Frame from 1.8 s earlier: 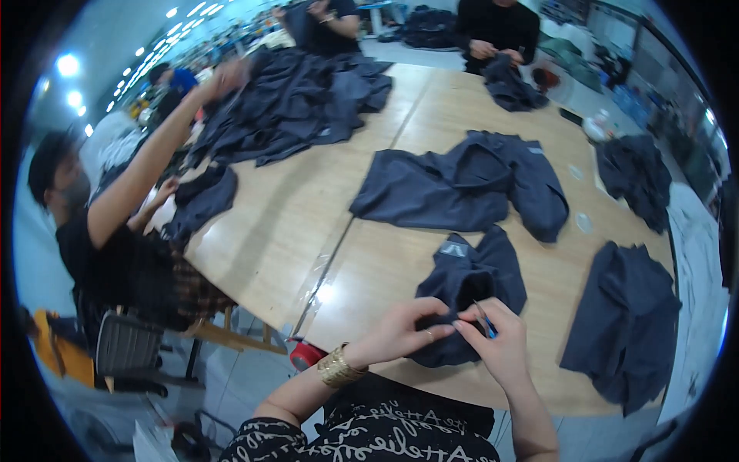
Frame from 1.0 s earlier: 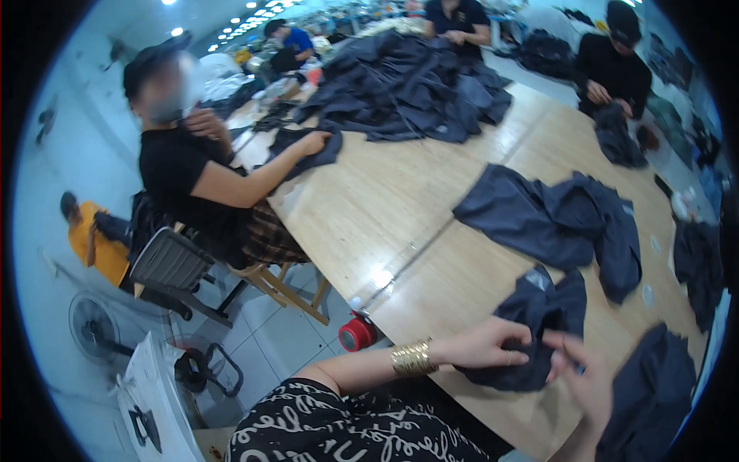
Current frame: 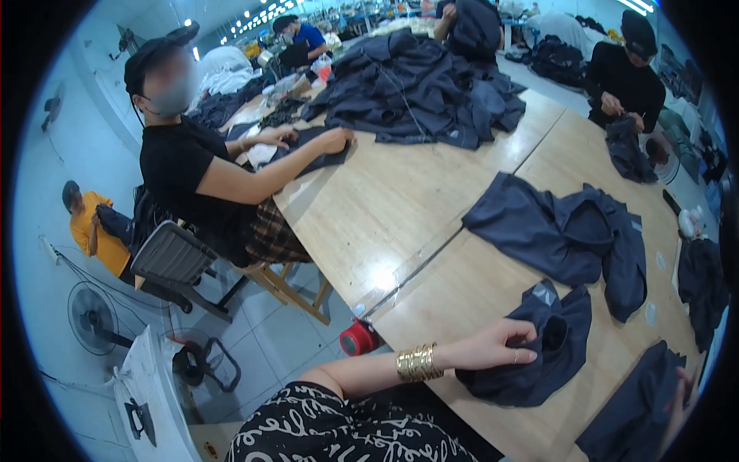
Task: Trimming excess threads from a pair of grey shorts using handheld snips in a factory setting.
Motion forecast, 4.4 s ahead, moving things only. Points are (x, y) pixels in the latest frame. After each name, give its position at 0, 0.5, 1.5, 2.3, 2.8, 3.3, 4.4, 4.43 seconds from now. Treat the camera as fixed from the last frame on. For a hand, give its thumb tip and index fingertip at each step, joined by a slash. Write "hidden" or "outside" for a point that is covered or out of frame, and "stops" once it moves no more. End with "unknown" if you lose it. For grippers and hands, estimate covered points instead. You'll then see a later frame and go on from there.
grey shorts: (540, 346) (532, 348) (532, 348) (532, 348) (532, 348) (532, 348) (523, 345) (522, 345)
blue-handled thread snips: hidden hidden hidden outside (607, 446) (580, 443) (575, 357) (579, 360)
left hand: (530, 358)/(521, 351) (436, 458)/(460, 457) outside outside outside outside (483, 345)/(501, 311) (479, 327)/(495, 293)

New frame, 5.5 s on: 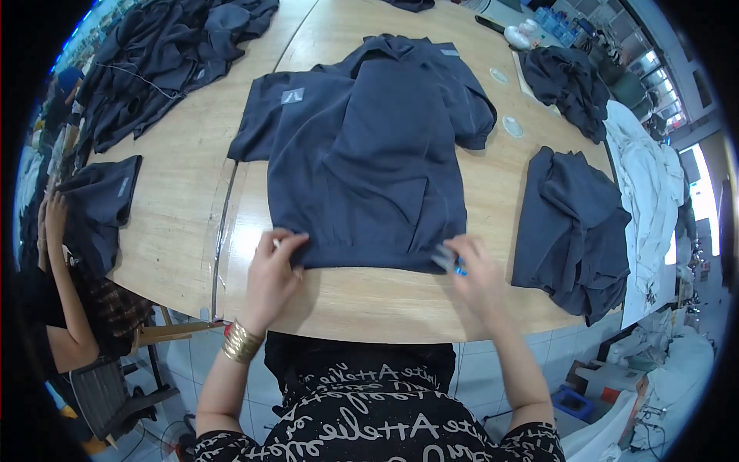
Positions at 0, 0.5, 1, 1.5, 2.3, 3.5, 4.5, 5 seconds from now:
grey shorts: (367, 167) (363, 181) (343, 209) (323, 205) (323, 206) (408, 253) (400, 275) (402, 273)
blue-handled thread snips: (453, 264) (419, 285) (461, 173) (382, 317) (404, 321) (524, 208) (461, 286) (481, 259)
left hand: (296, 267)/(302, 236) (353, 292)/(371, 270) (263, 282)/(265, 271) (330, 238)/(324, 211) (360, 228)/(364, 234) (395, 189)/(404, 185) (344, 259)/(334, 237) (327, 216)/(334, 233)
right hand: (458, 265)/(454, 243) (424, 288)/(417, 271) (448, 176)/(455, 169) (389, 313)/(374, 295) (402, 316)/(389, 298) (501, 198)/(501, 195) (443, 278)/(453, 259) (458, 247)/(457, 249)

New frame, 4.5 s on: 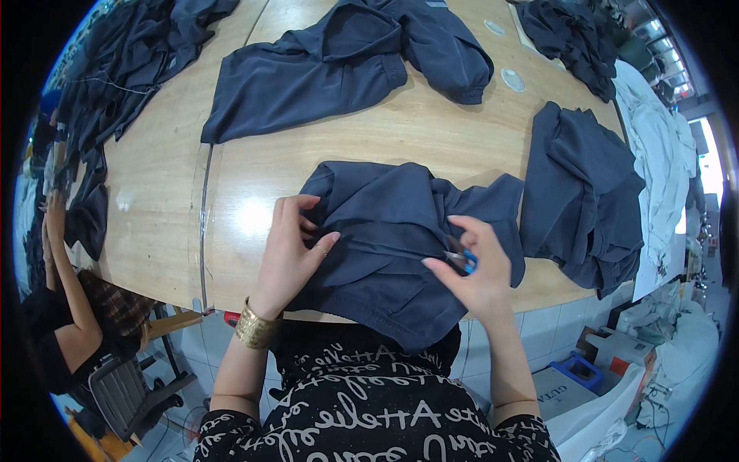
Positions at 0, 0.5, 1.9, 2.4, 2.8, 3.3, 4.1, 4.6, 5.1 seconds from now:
grey shorts: (393, 248) (394, 247) (322, 227) (332, 221) (319, 223) (314, 221) (317, 223) (320, 220) (326, 216)
blue-handled thread snips: (464, 260) (487, 228) (367, 266) (426, 268) (402, 222) (451, 176) (455, 262) (452, 250) (448, 258)
left hand: (331, 231)/(320, 208) (307, 187)/(317, 205) (400, 182)/(371, 185) (356, 197)/(372, 198) (366, 232)/(367, 252) (315, 193)/(348, 196) (365, 217)/(386, 214) (387, 229)/(394, 218) (393, 228)/(389, 231)
right hand: (443, 250)/(455, 228) (460, 215)/(459, 217) (382, 256)/(369, 247) (408, 263)/(395, 236) (389, 214)/(375, 182) (417, 179)/(420, 155) (416, 255)/(426, 225) (422, 255)/(454, 212) (425, 266)/(444, 235)

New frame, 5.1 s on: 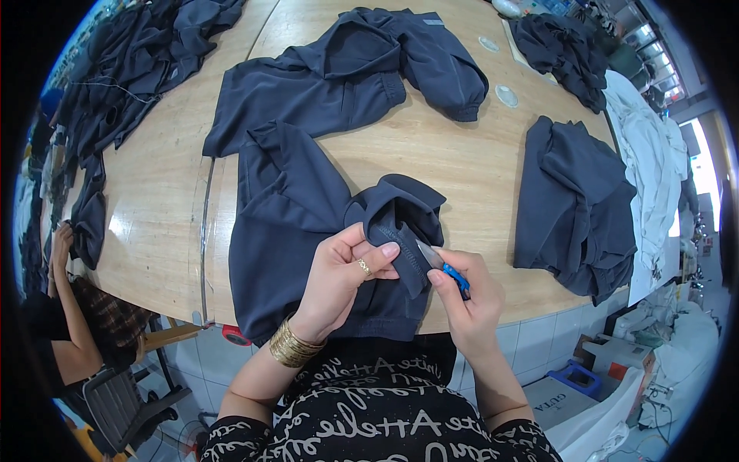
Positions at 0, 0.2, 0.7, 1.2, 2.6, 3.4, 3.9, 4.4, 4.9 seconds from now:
grey shorts: (329, 231) (325, 233) (339, 237) (359, 239) (403, 225) (400, 237) (401, 229) (387, 206) (361, 230)
blue-handled thread snips: (446, 269) (455, 283) (405, 338) (482, 224) (459, 149) (407, 222) (465, 220) (494, 210) (481, 242)
left hand: (392, 242)/(388, 245) (386, 245)/(391, 228) (307, 295)/(319, 256) (373, 237)/(374, 242) (367, 181)/(377, 131) (355, 252)/(364, 247) (370, 232)/(368, 203) (302, 215)/(340, 189) (304, 233)/(344, 197)
right hand: (424, 277)/(442, 248) (420, 268)/(436, 241) (402, 333)/(398, 312) (470, 241)/(470, 217) (446, 153)/(464, 149) (414, 232)/(410, 208) (423, 228)/(425, 197) (488, 193)/(484, 203) (446, 237)/(456, 223)

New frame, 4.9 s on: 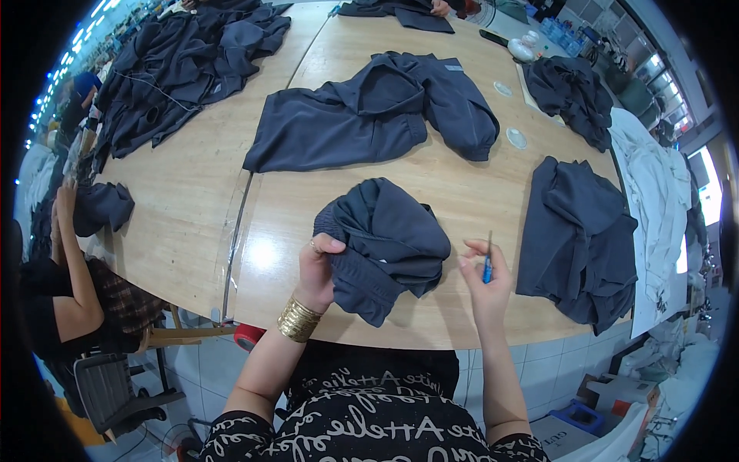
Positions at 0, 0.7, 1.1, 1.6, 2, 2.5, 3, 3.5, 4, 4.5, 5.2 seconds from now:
grey shorts: (383, 245) (406, 249) (411, 251) (408, 262) (394, 249) (409, 260) (408, 239) (403, 191) (451, 207) (691, 192) (571, 216)
blue-handled thread snips: (487, 264) (521, 233) (478, 269) (444, 271) (499, 241) (484, 233) (468, 225) (529, 181) (654, 220) hidden (611, 240)
left hand: (335, 241)/(371, 216) (356, 231)/(371, 221) (374, 238)/(373, 214) (401, 275)/(390, 234) (362, 249)/(364, 222) (363, 262)/(374, 236) (369, 271)/(371, 247) (303, 167)/(315, 135) (352, 128)/(378, 137) (658, 155)/(651, 135) outside
right hand: (456, 259)/(466, 247) (512, 219)/(512, 220) (465, 250)/(469, 245) (419, 259)/(424, 256) (480, 234)/(467, 227) (448, 261)/(436, 249) (448, 230)/(461, 214) (509, 190)/(521, 161) (625, 250)/(615, 215) unknown

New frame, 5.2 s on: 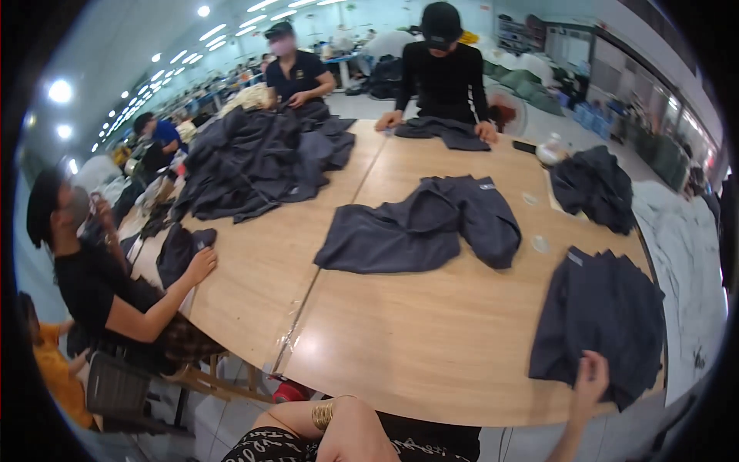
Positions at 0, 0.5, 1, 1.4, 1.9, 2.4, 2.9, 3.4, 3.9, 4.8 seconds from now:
blue-handled thread snips: (605, 311) (488, 339) (490, 339) (490, 340) (490, 337) (492, 337) (492, 336) (493, 338) (493, 338) (501, 320)
left hand: outside outside outside outside outside outside outside outside outside (376, 272)/(378, 260)
right hand: (592, 364)/(593, 359) (477, 331)/(478, 332) (479, 331)/(481, 334) (478, 331)/(481, 334) (480, 331)/(480, 333) (482, 333)/(483, 336) (484, 332)/(482, 332) (484, 332)/(481, 332) (483, 332)/(481, 332) (484, 316)/(482, 314)

